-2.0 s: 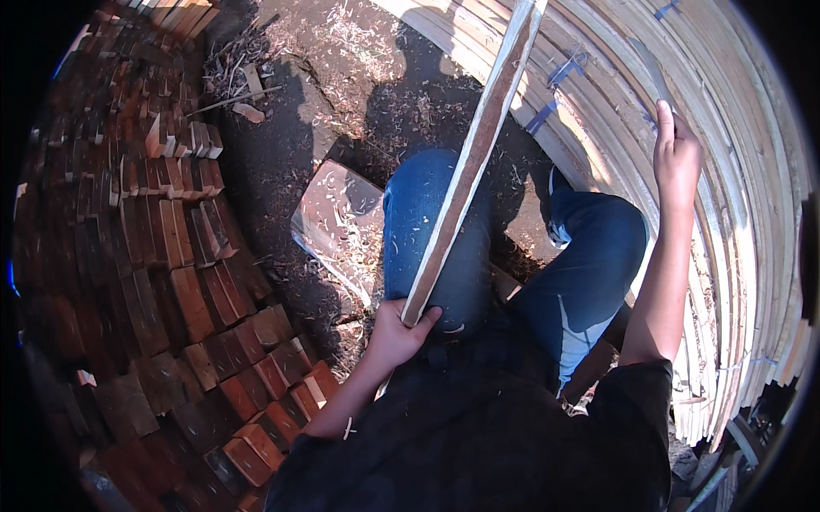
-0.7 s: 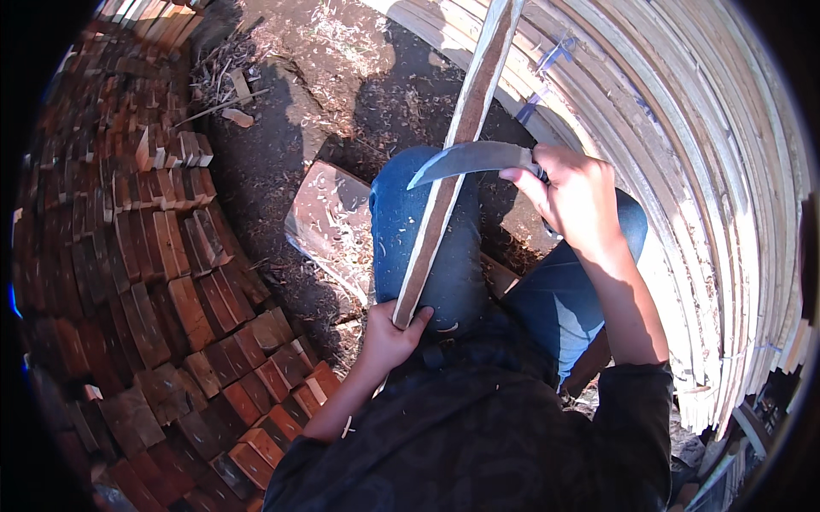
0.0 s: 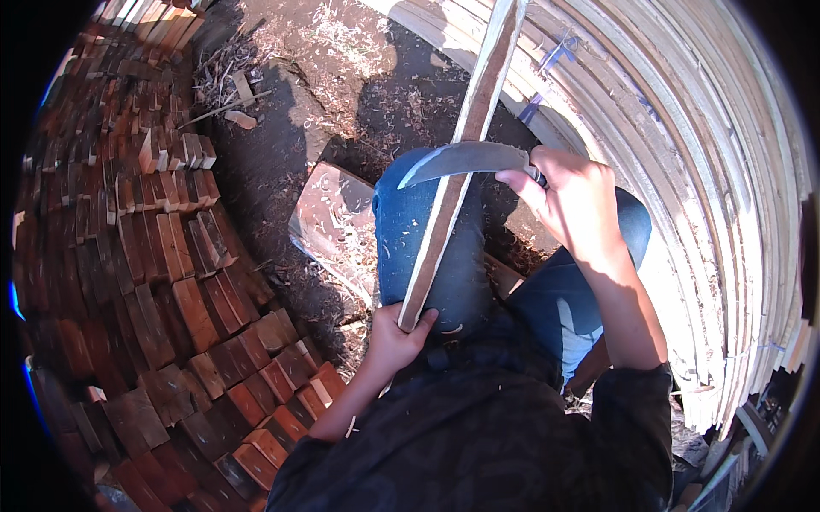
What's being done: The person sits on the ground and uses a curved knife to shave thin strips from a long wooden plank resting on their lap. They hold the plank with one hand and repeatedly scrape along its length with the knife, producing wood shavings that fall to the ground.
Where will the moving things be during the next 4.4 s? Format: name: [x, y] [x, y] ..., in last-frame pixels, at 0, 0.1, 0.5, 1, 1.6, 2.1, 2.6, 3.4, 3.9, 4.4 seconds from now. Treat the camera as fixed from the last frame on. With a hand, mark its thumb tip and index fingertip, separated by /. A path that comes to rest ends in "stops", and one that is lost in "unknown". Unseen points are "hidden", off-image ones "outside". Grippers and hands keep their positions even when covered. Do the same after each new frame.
long wooden plank: [459, 166] [458, 166] [459, 171] [449, 168] [448, 164] [452, 164] [452, 168] [437, 166] stops
curved knife: [492, 156] [495, 165] [543, 82] [471, 200] [494, 126] [491, 166] [617, 32] [468, 196] [475, 177] [445, 220]
right hand: [496, 179]/[547, 183] [503, 185]/[553, 189] [545, 106]/[589, 118] [473, 222]/[521, 217] [503, 147]/[546, 150] [495, 186]/[540, 187] [602, 42]/[602, 74] [470, 211]/[516, 201] [472, 190]/[519, 171] [450, 236]/[490, 222]

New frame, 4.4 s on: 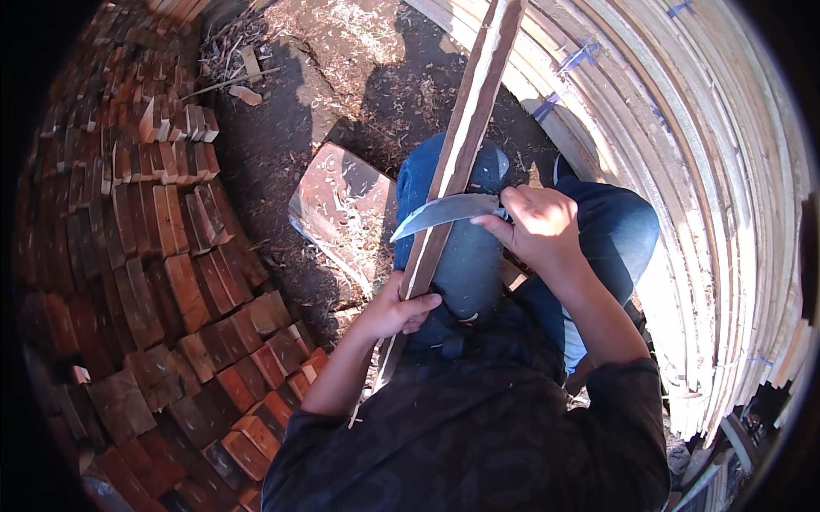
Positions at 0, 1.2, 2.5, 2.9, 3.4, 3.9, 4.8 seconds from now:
long wooden plank: [456, 151] [461, 138] [500, 130] [503, 122] [491, 127] [489, 130] [500, 132]
curved knife: [469, 205] [477, 179] [522, 172] [585, 81] [512, 183] [520, 181] [522, 180]
right hand: [474, 222]/[514, 211] [480, 195]/[521, 191] [527, 190]/[572, 194] [582, 102]/[617, 123] [519, 201]/[558, 198] [528, 198]/[574, 196] [532, 201]/[575, 212]

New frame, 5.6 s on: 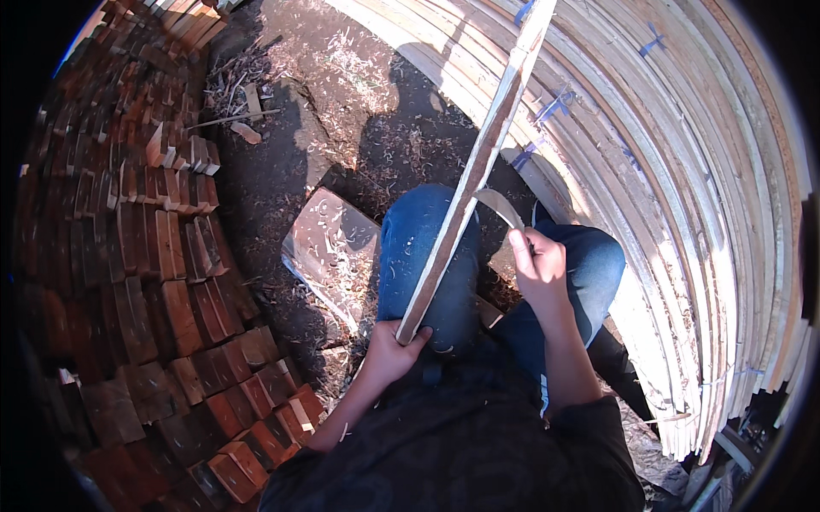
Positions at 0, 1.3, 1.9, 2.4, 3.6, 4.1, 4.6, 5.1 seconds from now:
long wooden plank: [474, 177] [452, 172] [490, 177] [483, 183] [483, 186] [475, 195] stops
curved knife: [507, 212] [483, 278] [494, 253] [483, 242] [486, 232] [459, 264] [510, 188] [500, 199]
left hand: [429, 329]/[413, 347] [389, 367]/[377, 355] [419, 333]/[408, 331] [419, 327]/[413, 327] [419, 321]/[414, 324] stops
right hand: [509, 231]/[518, 248] [486, 297]/[496, 306] [502, 270]/[530, 279] [492, 256]/[524, 252] [487, 250]/[519, 251] [467, 278]/[501, 268] [515, 211]/[548, 221] [512, 203]/[548, 201]

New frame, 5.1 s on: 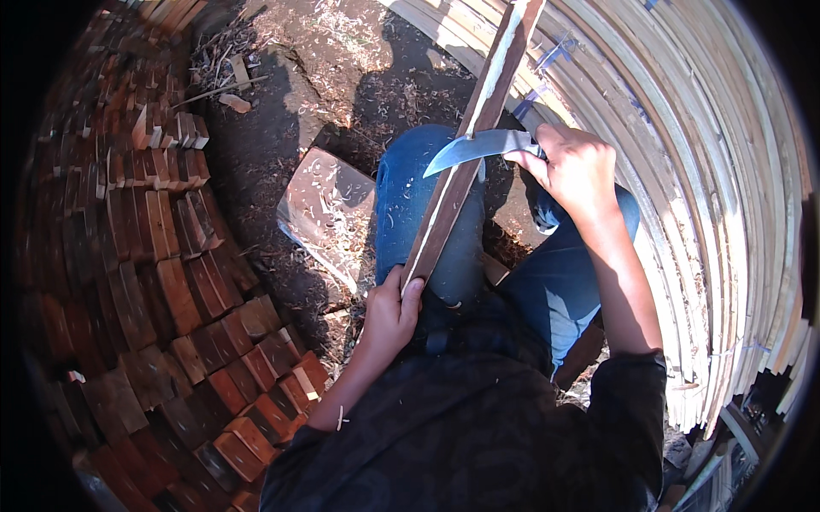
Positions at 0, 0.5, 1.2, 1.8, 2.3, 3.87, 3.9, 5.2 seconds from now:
long wooden plank: [471, 141] [481, 141] [454, 142] [455, 133] [454, 134] [460, 129] [462, 129] [449, 109]
curved knife: [500, 142] [556, 139] [479, 194] [518, 80] [525, 123] [517, 65] [519, 64] [499, 151]
left hand: [418, 278]/[415, 285] [419, 285]/[412, 289] [415, 295]/[398, 277] [418, 286]/[405, 273] [415, 287]/[402, 278] [421, 281]/[405, 272] [422, 281]/[406, 272] [409, 282]/[395, 276]
right hand: [513, 145]/[552, 144] [560, 160]/[581, 183] [490, 212]/[533, 211] [525, 98]/[572, 110] [537, 142]/[577, 154] [522, 81]/[570, 84] [524, 82]/[572, 86] [505, 171]/[528, 189]

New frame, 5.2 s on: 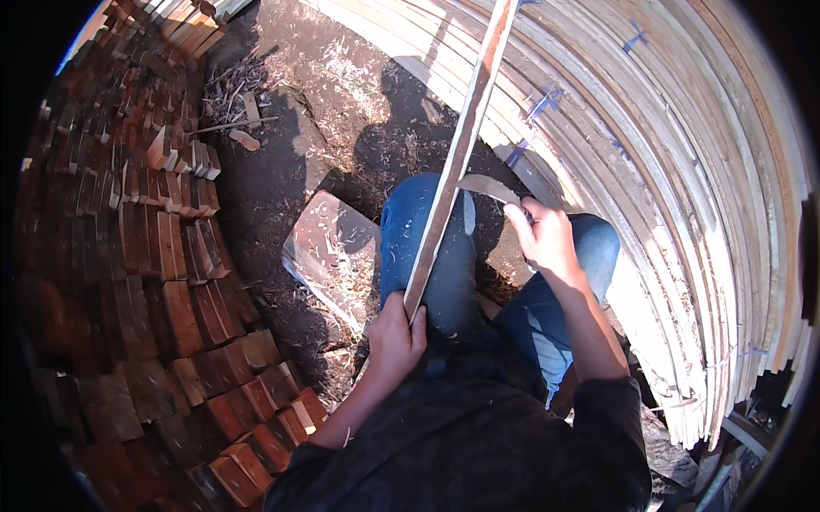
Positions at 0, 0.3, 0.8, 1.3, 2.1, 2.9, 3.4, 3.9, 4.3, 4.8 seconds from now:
long wooden plank: [457, 156] [451, 166] [425, 184] [418, 129] [411, 179] [455, 187] [452, 181] [458, 173] stops
curved knife: [500, 192] [482, 278] [458, 248] [450, 183] [449, 209] [438, 244] [468, 195] [459, 222] [486, 185] [442, 238]
left hand: [420, 309]/[407, 304] [426, 309]/[409, 299] [390, 355]/[378, 349] [376, 325]/[364, 319] [388, 343]/[380, 333] [412, 339]/[399, 328] [411, 332]/[399, 328] [410, 332]/[398, 329] [413, 329]/[403, 323] [413, 328]/[402, 322]
right hand: [505, 209]/[525, 225] [494, 310]/[511, 295] [465, 286]/[461, 272] [467, 197]/[491, 193] [464, 225]/[500, 231] [448, 262]/[487, 261] [487, 196]/[525, 200] [473, 235]/[511, 241] [491, 197]/[531, 194] [452, 255]/[492, 249]

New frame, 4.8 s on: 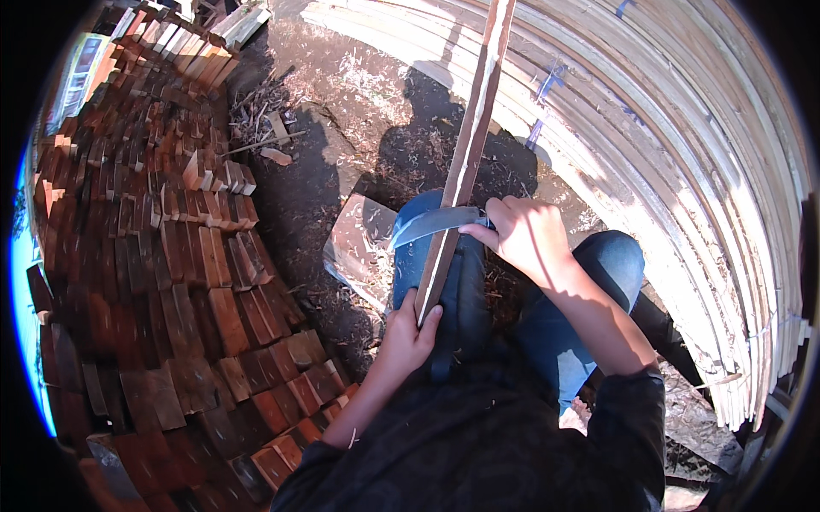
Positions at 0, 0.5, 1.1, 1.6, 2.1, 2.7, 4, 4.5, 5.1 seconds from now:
long wooden plank: [466, 156] [479, 160] [473, 150] [468, 147] [473, 148] [469, 140] [474, 117] [459, 135] [460, 156]
curved knife: [456, 216] [545, 103] [472, 183] [464, 187] [488, 124] [470, 166] [489, 182] [517, 118] [489, 174]
right hand: [466, 231]/[506, 222] [547, 116]/[585, 121] [488, 193]/[522, 186] [481, 193]/[511, 177] [503, 138]/[538, 132] [483, 175]/[520, 157] [509, 201]/[523, 195] [530, 145]/[541, 159] [502, 192]/[528, 199]

